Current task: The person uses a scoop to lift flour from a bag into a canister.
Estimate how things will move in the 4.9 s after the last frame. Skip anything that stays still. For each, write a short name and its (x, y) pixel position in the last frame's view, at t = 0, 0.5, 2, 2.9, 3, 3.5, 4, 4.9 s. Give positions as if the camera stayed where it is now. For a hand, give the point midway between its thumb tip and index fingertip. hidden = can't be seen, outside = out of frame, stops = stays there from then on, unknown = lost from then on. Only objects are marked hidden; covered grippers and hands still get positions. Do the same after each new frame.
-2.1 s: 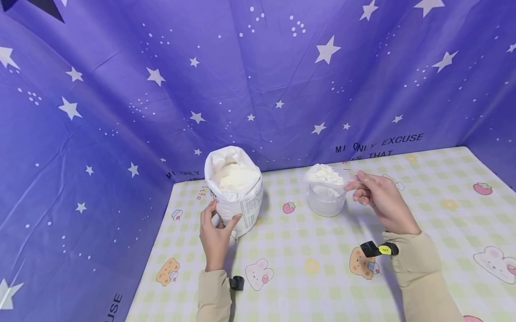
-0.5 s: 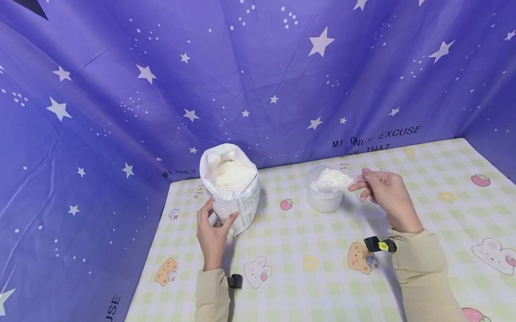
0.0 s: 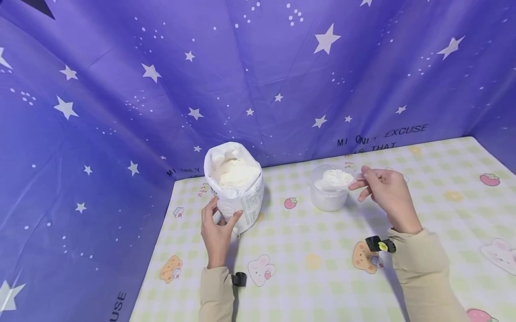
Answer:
translucent plastic scoop: (340, 181) (340, 179) (341, 172) (314, 159) (309, 159) (283, 161) (268, 160) (255, 164)
right hand: (366, 173) (362, 169) (365, 162) (334, 151) (330, 151) (303, 153) (286, 151) (269, 157)

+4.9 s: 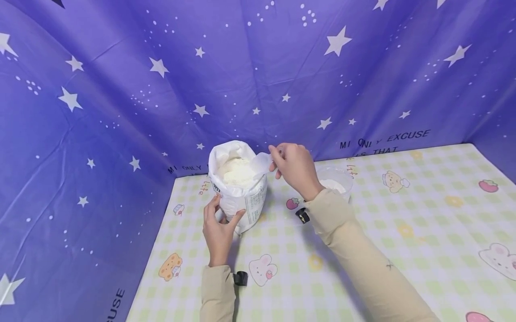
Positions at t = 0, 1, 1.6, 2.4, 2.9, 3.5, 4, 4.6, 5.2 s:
translucent plastic scoop: (262, 163) (252, 168) (247, 170) (246, 172) (245, 171) (241, 174) stops
right hand: (276, 156) (264, 160) (258, 164) (256, 167) (256, 168) (252, 170) (254, 167) (255, 167) (262, 163)

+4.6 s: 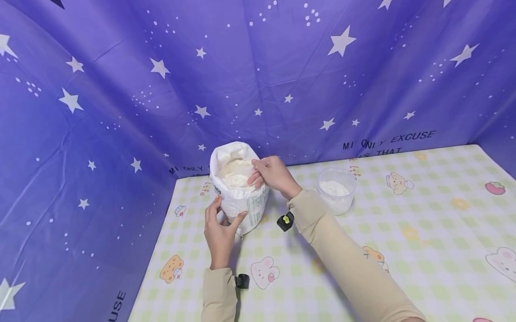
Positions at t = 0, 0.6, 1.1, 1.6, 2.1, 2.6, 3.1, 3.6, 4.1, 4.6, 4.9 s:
translucent plastic scoop: (240, 179) (242, 178) (245, 175) (251, 175) (258, 173) (269, 172) (285, 171) (298, 170) (307, 171) (324, 169) (331, 169)
right hand: (257, 168) (264, 164) (269, 163) (276, 163) (285, 164) (297, 164) (313, 164) (327, 163) (339, 164) (356, 163) (366, 165)

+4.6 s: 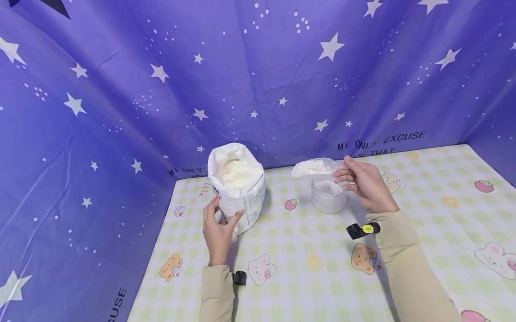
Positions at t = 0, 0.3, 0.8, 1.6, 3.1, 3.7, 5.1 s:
translucent plastic scoop: (317, 168) (324, 168) (335, 172) (345, 173) (344, 177) (344, 176) (345, 168)
right hand: (347, 162) (356, 163) (367, 166) (377, 167) (369, 161) (364, 160) (366, 154)

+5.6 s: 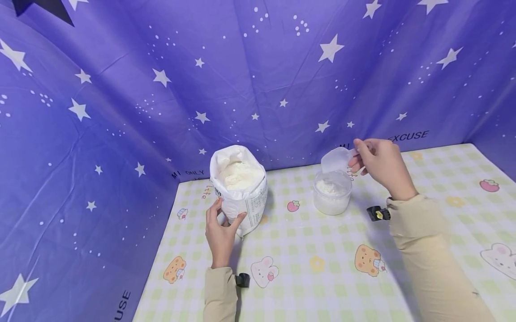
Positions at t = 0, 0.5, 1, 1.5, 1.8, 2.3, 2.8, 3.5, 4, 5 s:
translucent plastic scoop: (337, 160) (320, 157) (302, 157) (286, 158) (278, 160) (268, 163) (262, 167) (256, 170) (250, 170) (240, 172)
right hand: (360, 148) (341, 144) (323, 147) (306, 149) (298, 150) (286, 154) (279, 160) (271, 163) (265, 164) (251, 167)

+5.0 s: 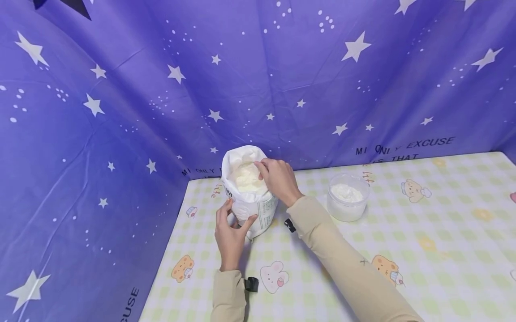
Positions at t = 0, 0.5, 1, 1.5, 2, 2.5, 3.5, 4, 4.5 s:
translucent plastic scoop: (253, 174) (249, 176) (247, 179) (246, 181) (249, 180) (252, 180) (260, 179) (265, 179) (275, 177)
right hand: (265, 169) (262, 175) (259, 177) (256, 176) (267, 170) (274, 170) (285, 169) (291, 169) (304, 169)

